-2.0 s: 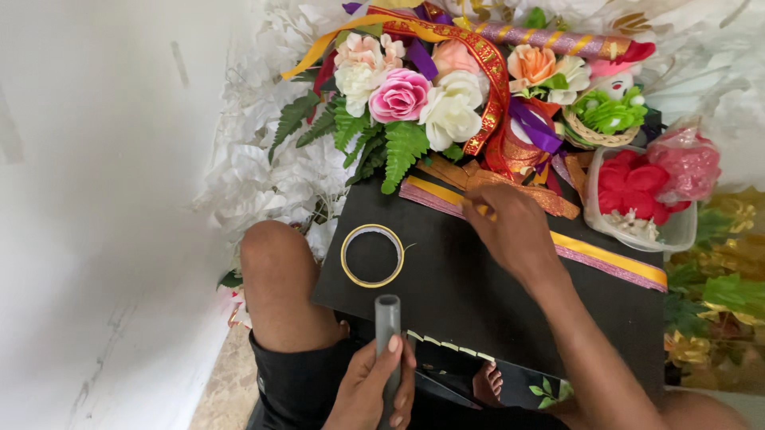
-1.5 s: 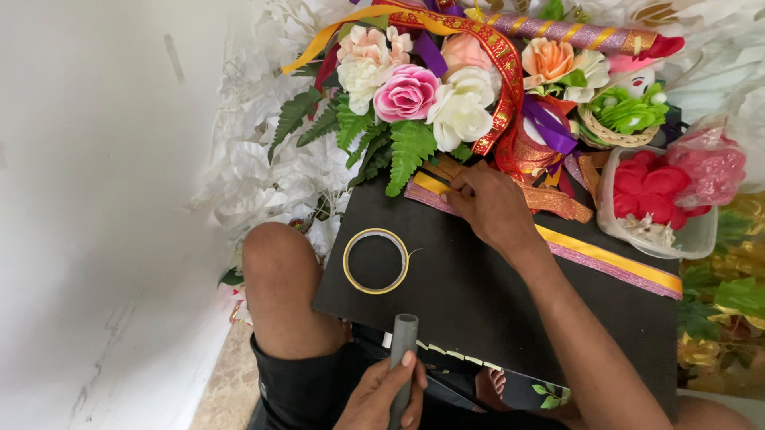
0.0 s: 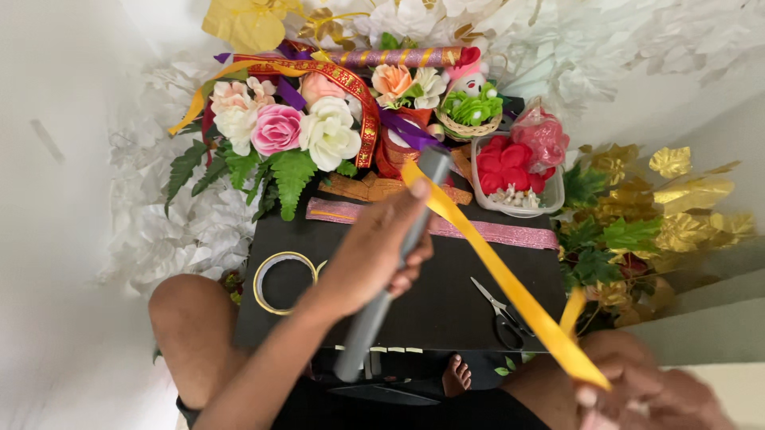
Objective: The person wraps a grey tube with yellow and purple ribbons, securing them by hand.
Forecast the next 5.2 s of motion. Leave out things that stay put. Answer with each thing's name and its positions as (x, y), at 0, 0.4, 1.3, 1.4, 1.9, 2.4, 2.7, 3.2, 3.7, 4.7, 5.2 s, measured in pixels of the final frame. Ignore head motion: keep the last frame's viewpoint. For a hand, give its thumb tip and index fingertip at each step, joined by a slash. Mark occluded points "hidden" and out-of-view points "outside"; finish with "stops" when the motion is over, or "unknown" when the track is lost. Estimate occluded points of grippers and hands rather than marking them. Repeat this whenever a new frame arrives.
grey tube: (390, 269) (376, 261) (392, 277) (393, 276) (391, 276) (386, 280) (384, 283) (383, 288) (382, 288) (416, 318) (409, 314)
yellow satin ribbon: (526, 303) (460, 295) (436, 326) (436, 326) (436, 326) (435, 328) (434, 331) (433, 333) (435, 331) (518, 310) (513, 298)
left hand: (424, 190)/(424, 241) (435, 188)/(440, 232) (458, 256)/(437, 250) (452, 250)/(430, 264) (450, 237)/(428, 275) (446, 243)/(437, 263) (447, 249)/(429, 269) (449, 255)/(433, 274) (447, 251)/(431, 274) (481, 310)/(469, 309) (480, 305)/(461, 299)

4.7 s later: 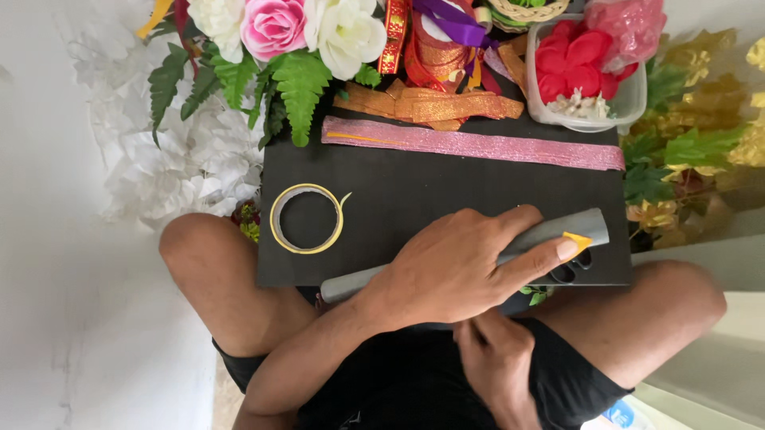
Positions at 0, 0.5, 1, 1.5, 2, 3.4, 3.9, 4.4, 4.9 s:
grey tube: (469, 258) (460, 253) (453, 246) (424, 238) (405, 216) (401, 215) stops
yellow satin ribbon: (577, 241) (572, 229) (517, 264) (497, 268) (478, 247) (473, 245) (473, 245) (471, 250) (468, 250)
small piece of pale yellow tape: hidden hidden hidden (563, 213) (518, 163) (502, 158) (503, 154) (501, 152) (498, 150)
left hand: (562, 253)/(530, 245) (558, 245)/(520, 233) (546, 233)/(510, 231) (533, 222)/(488, 223) (505, 182)/(465, 204) (498, 175)/(465, 199) (499, 175)/(462, 193) (497, 179)/(460, 180) (492, 174)/(456, 170)
right hand: (460, 314)/(459, 325) (468, 305)/(463, 310) (463, 295)/(460, 311) (577, 222)/(577, 218) (515, 168)/(517, 171) (500, 170)/(505, 167) (504, 168)/(501, 158) (503, 171)/(486, 154) (495, 144)/(480, 144)

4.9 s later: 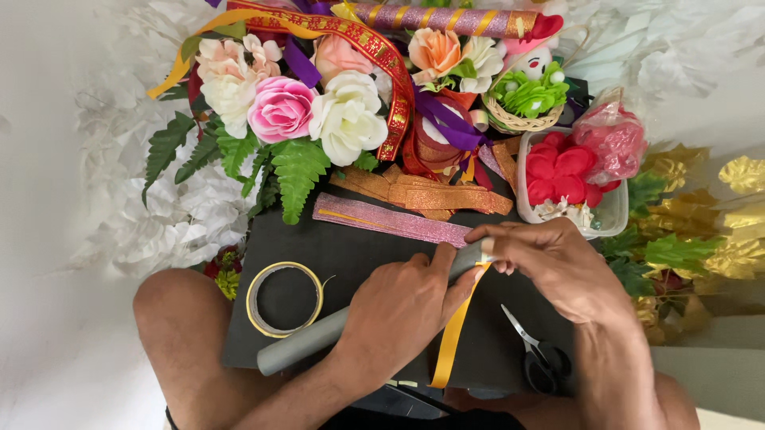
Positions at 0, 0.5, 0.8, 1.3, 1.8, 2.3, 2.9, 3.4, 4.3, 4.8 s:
grey tube: (378, 306) (384, 307) (386, 310) (408, 303) (414, 319) (424, 313) (424, 312) (430, 313) (439, 294) (453, 281)
yellow satin ribbon: (447, 352) (450, 351) (450, 354) (463, 351) (488, 355) (498, 351) (494, 348) (497, 350) (495, 340) (503, 332)
small piece of pale yellow tape: (485, 251) (488, 247) (488, 251) (477, 230) hidden hidden hidden hidden hidden hidden
left hand: (478, 277)/(443, 266) (482, 278)/(446, 267) (481, 284)/(446, 277) (483, 253)/(457, 287) (462, 225)/(465, 285) (460, 215)/(459, 292) (453, 213)/(455, 289) (456, 221)/(452, 299) (471, 219)/(461, 289) (493, 188)/(478, 265)
right hand: (483, 246)/(468, 241) (486, 257)/(467, 239) (489, 268)/(474, 245) (487, 284)/(476, 270) (482, 271)/(481, 278) (477, 265)/(480, 281) (475, 258)/(479, 276) (473, 268)/(455, 247) (489, 254)/(479, 254) (509, 231)/(509, 250)

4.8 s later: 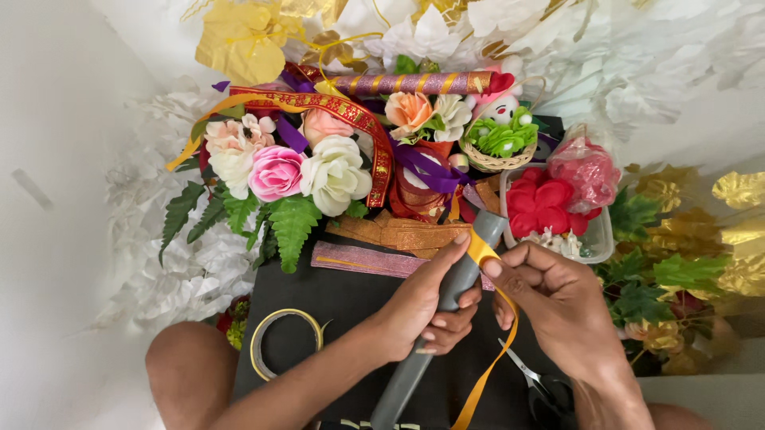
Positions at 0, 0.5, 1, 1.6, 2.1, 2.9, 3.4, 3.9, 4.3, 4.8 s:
grey tube: (438, 320) (430, 323) (429, 323) (440, 319) (429, 303) (428, 308) (426, 314) (441, 307) (435, 307) (430, 307)
left hand: (466, 231)/(461, 303) (457, 236)/(448, 304) (445, 227)/(448, 293) (472, 235)/(480, 303) (451, 222)/(456, 284) (443, 218)/(452, 282) (439, 225)/(446, 286) (456, 226)/(471, 292) (454, 228)/(461, 289) (442, 219)/(454, 283)
right hand: (488, 269)/(491, 287) (476, 271)/(484, 290) (474, 263)/(471, 261) (487, 262)/(481, 265) (473, 254)/(466, 256) (466, 256)/(461, 266) (464, 260)/(454, 257) (473, 256)/(464, 256) (468, 257)/(458, 260) (465, 259)/(459, 273)

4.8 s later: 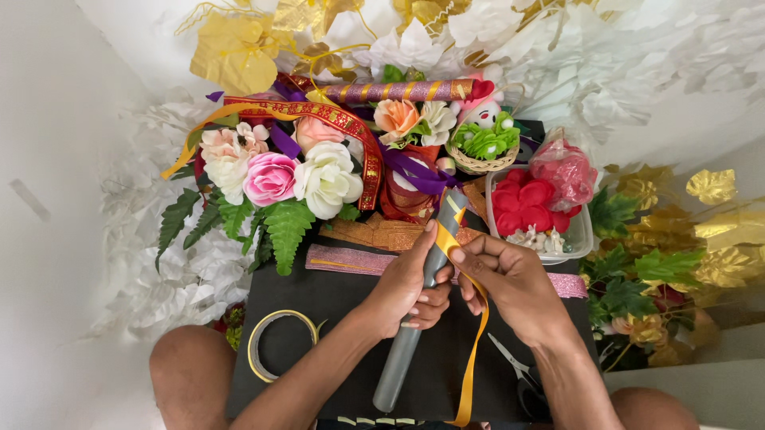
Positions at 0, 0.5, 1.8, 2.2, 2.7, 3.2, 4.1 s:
grey tube: (420, 301) (419, 303) (428, 293) (425, 292) (426, 293) (427, 299) (425, 284)
left hand: (428, 217)/(441, 278) (428, 218)/(441, 278) (445, 227)/(451, 286) (437, 221)/(443, 283) (435, 221)/(442, 283) (437, 225)/(442, 287) (441, 225)/(446, 285)
right hand: (451, 254)/(446, 268) (449, 253)/(446, 267) (457, 250)/(447, 248) (459, 252)/(452, 260) (454, 251)/(449, 261) (459, 256)/(448, 257) (464, 257)/(456, 264)

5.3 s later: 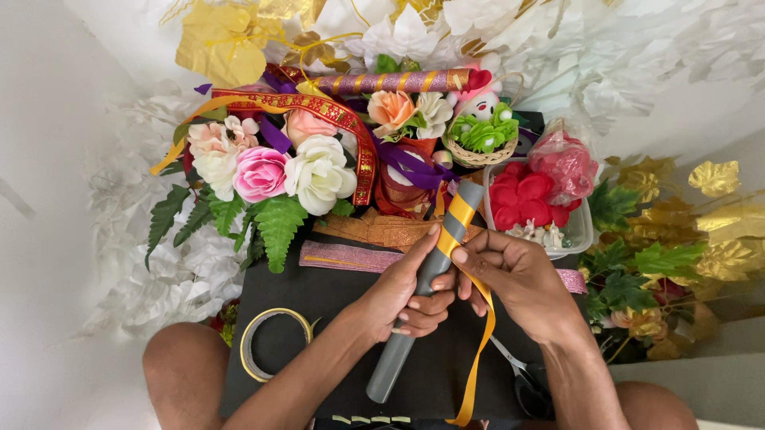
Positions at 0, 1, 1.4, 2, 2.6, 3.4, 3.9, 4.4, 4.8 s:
grey tube: (424, 291) (434, 279) (425, 274) (428, 280) (426, 286) (437, 273) (429, 267) (431, 270) (432, 273)
left hand: (433, 220)/(438, 284) (450, 227)/(454, 285) (437, 220)/(442, 278) (433, 218)/(441, 281) (424, 218)/(440, 286) (448, 230)/(454, 287) (434, 220)/(445, 280) stops
right hand: (454, 255)/(449, 261) (459, 248)/(449, 245) (462, 253)/(452, 258) (454, 249)/(452, 265) (452, 255)/(442, 246) (460, 247)/(450, 247) (463, 254)/(452, 259) stops

